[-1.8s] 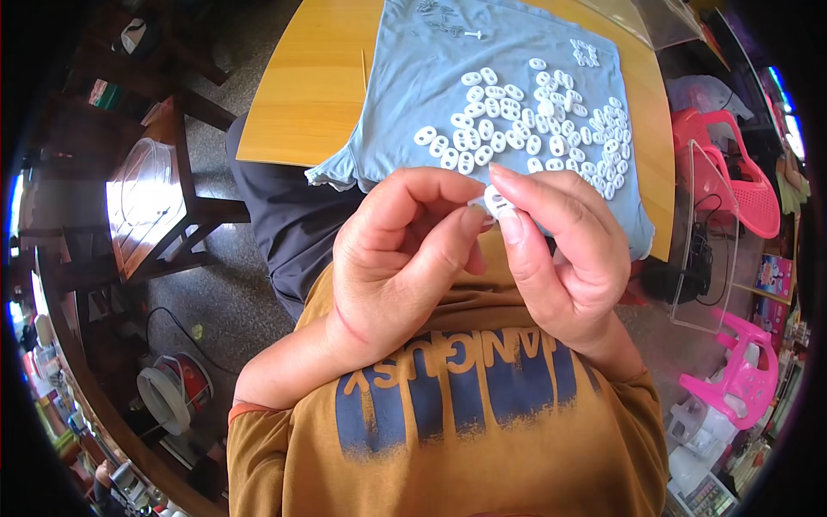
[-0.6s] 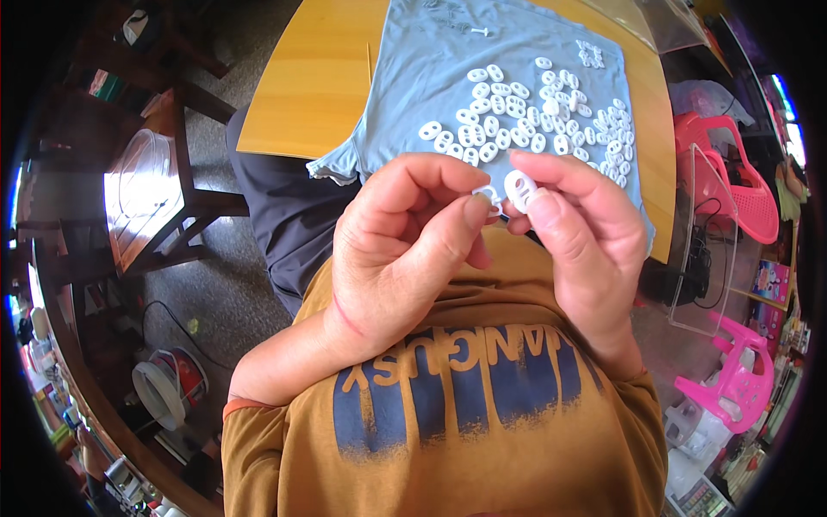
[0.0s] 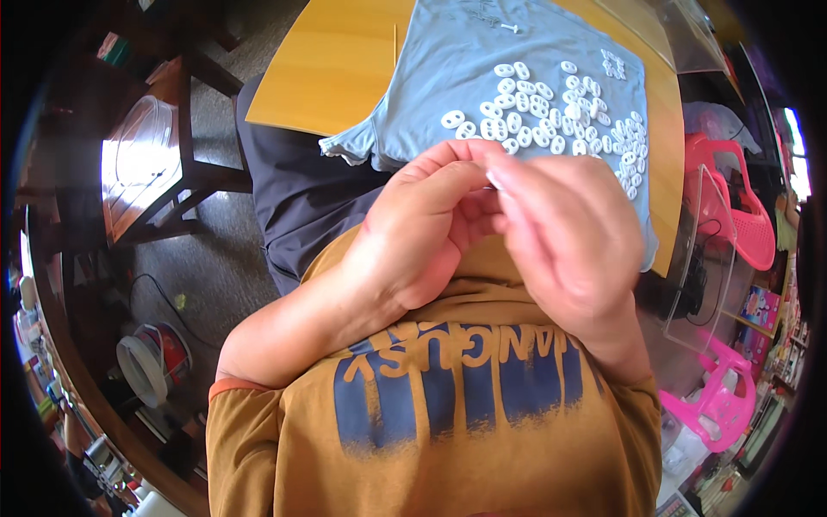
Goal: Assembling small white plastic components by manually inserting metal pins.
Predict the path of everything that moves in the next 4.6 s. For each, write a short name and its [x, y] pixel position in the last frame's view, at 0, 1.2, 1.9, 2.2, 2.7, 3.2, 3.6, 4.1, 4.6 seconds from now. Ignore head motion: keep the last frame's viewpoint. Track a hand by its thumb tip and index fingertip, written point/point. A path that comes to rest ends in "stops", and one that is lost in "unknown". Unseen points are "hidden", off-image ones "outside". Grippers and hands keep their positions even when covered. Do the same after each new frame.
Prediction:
white oval two-hole plastic shell: [495, 180] [528, 125] [512, 41] [529, 58] [533, 57] [533, 65] [549, 36] [556, 38] [548, 40]
thin wooden stick: [394, 47] [394, 47] [370, 35] hidden hidden hidden [572, 133] [562, 130] [538, 55]
left hand: [484, 153]/[498, 153] [391, 92]/[409, 92] [358, 46]/[345, 53] [363, 78]/[364, 70] [391, 48]/[386, 49] [524, 133]/[523, 134] [556, 142]/[552, 140] [555, 134]/[561, 146] [525, 65]/[528, 52]
right hand: [523, 199]/[509, 163] [548, 123]/[523, 107] [532, 36]/[507, 32] [541, 56]/[521, 45] [546, 53]/[528, 44] [545, 61]/[530, 51] [567, 41]/[549, 30] [570, 44]/[556, 29] [569, 40]/[543, 29]

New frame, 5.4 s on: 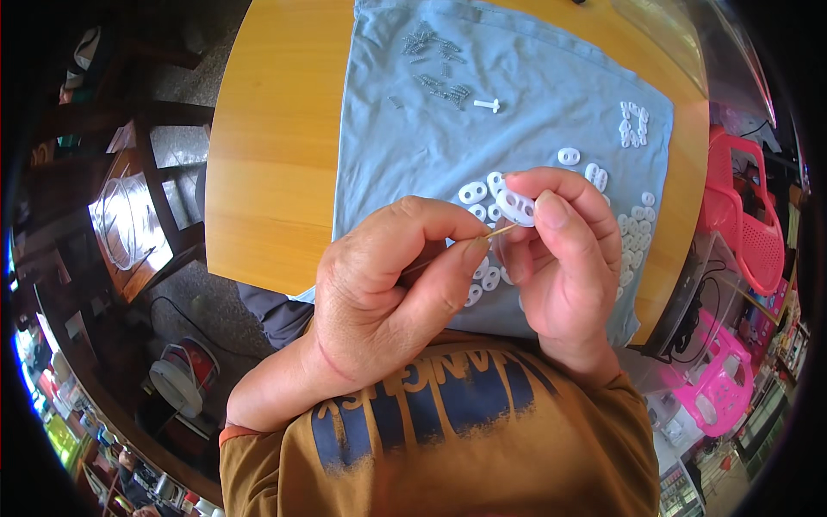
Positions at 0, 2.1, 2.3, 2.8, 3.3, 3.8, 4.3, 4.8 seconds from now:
white oval two-hole plastic shell: [516, 208] [489, 246] [501, 235] [498, 250] [512, 242] [509, 249] [498, 251] [491, 254]
small white plastic insert: hidden hidden hidden hidden hidden [376, 204] [427, 225] [460, 224]
thin wooden stick: [486, 237] hidden [475, 226] [471, 232] [337, 138] stops
small metal spring: hidden hidden hidden [482, 226] [500, 213] [494, 222] [480, 225] [474, 229]
left hand: [461, 254]/[469, 233] [438, 234]/[465, 230] [427, 242]/[450, 233] [436, 240]/[446, 225] [329, 165]/[309, 150] [370, 217]/[406, 172] [417, 229]/[430, 215] [444, 237]/[456, 203]
right hand: [554, 198]/[514, 178] [495, 220]/[487, 231] [512, 212]/[497, 216] [502, 222]/[491, 210] [521, 212]/[508, 204] [517, 219]/[503, 210] [504, 222]/[490, 218] [496, 223]/[478, 220]

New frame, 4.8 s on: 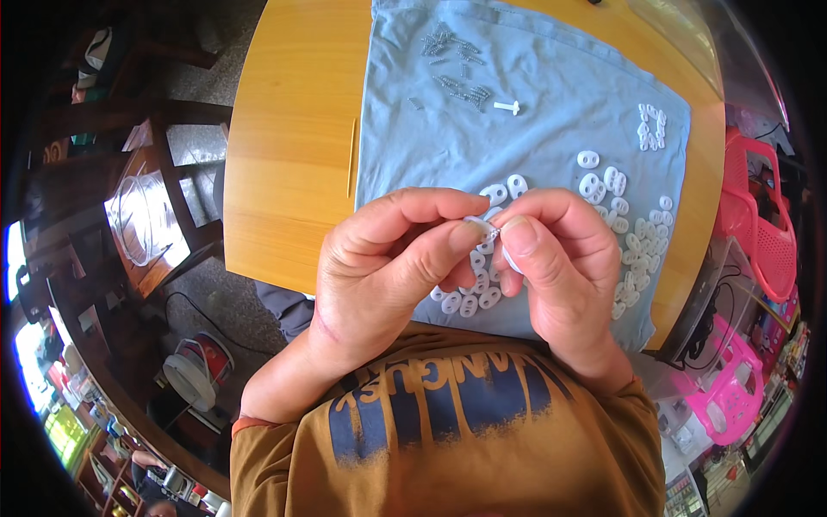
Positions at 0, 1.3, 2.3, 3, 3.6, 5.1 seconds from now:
white oval two-hole plastic shell: [512, 258] hidden hidden hidden [499, 220] [492, 225]
small white plastic insert: [481, 227] [469, 228] hidden [450, 224] stops
small metal spring: [495, 233] [487, 234] hidden [470, 229] stops
left hand: [465, 240]/[477, 206] [459, 241]/[468, 211] [461, 252]/[473, 227] [446, 238]/[449, 214] [435, 234]/[443, 215] [439, 233]/[441, 208]
right hand: [517, 227]/[499, 224] [514, 228]/[498, 230] [495, 239]/[498, 247] [497, 230]/[485, 234] [529, 193]/[485, 191] [507, 220]/[483, 216]

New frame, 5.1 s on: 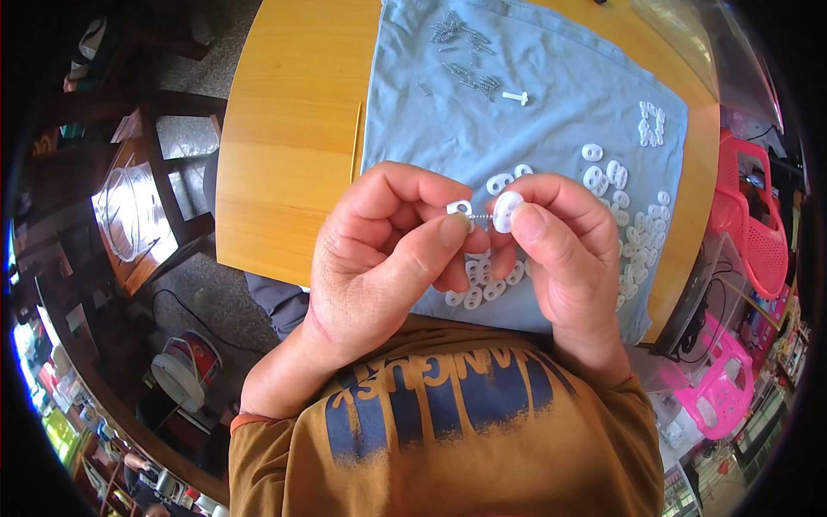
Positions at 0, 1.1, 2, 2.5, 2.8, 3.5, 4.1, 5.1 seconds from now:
white oval two-hole plastic shell: [508, 212] [496, 208] [498, 206] [497, 204] [499, 203] [489, 220] stops
small white plastic insert: [460, 212] [469, 217] [480, 216] [478, 212] [479, 212] [470, 231] stops
left hand: [453, 219]/[454, 194] [465, 235]/[466, 204] [469, 228]/[470, 181] [472, 230]/[476, 176] [470, 233]/[478, 183] [467, 246]/[473, 180] [474, 255]/[477, 182] [465, 258]/[472, 174]
right hand: [524, 206]/[497, 203] [509, 218]/[500, 186] [514, 217]/[505, 180] [514, 216]/[507, 175] [514, 216]/[508, 176] [508, 227]/[491, 192] [505, 230]/[487, 191] [490, 253]/[475, 184]

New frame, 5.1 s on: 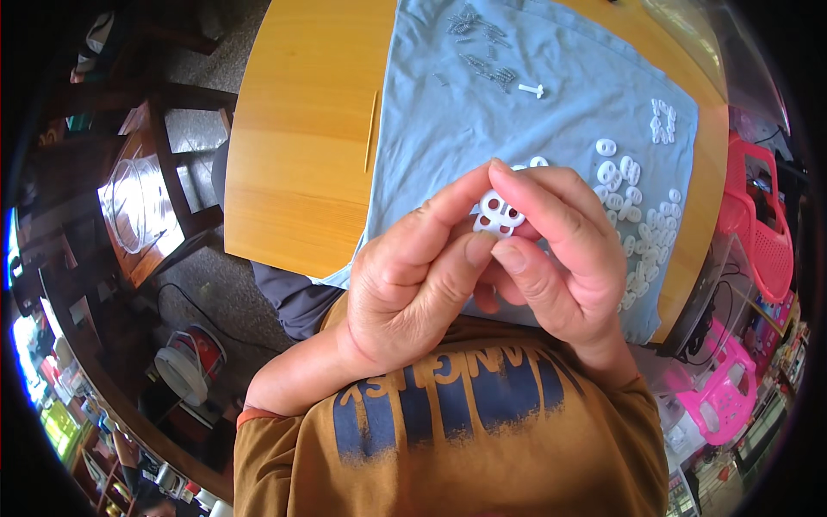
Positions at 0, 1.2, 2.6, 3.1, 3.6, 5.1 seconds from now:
white oval two-hole plastic shell: [503, 209] [508, 243] hidden hidden hidden hidden
left hand: [483, 247]/[491, 162] [500, 258]/[513, 197] [641, 249]/[629, 219] [527, 306]/[557, 297] [467, 196]/[491, 178] [448, 206]/[465, 188]
right hand: [509, 243]/[497, 170] [518, 257]/[516, 199] unknown

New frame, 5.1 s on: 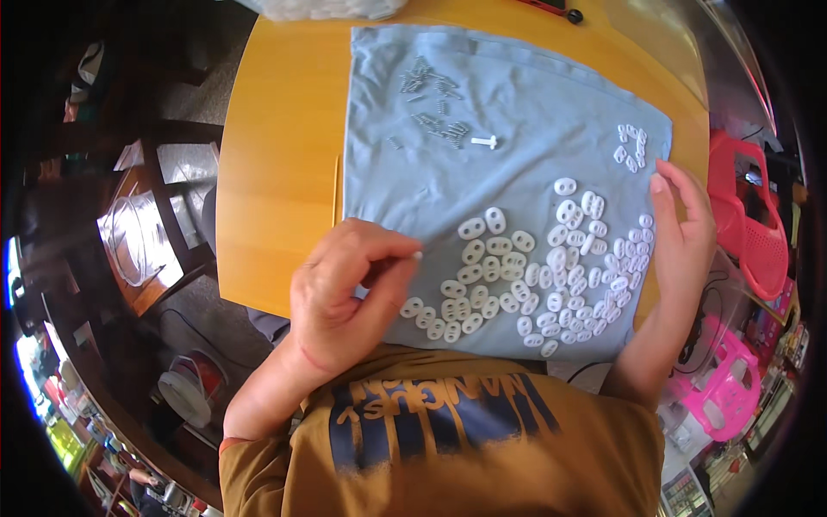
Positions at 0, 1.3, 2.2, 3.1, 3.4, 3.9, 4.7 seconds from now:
small white plastic insert: [417, 255] [377, 248] [349, 239] [355, 242] [356, 242] [352, 243] [363, 249]
small metal spring: hidden [393, 141] [364, 238] [363, 245] [363, 244] [363, 244] [362, 252]
left hand: [403, 262]/[415, 248] [367, 252]/[367, 243] [338, 250]/[340, 222] [345, 253]/[346, 229] [345, 254]/[347, 231] [343, 254]/[344, 231] [353, 258]/[352, 244]
right hand: [657, 180]/[660, 167] [407, 142]/[418, 138] [381, 233]/[377, 226] [383, 250]/[365, 230] stops

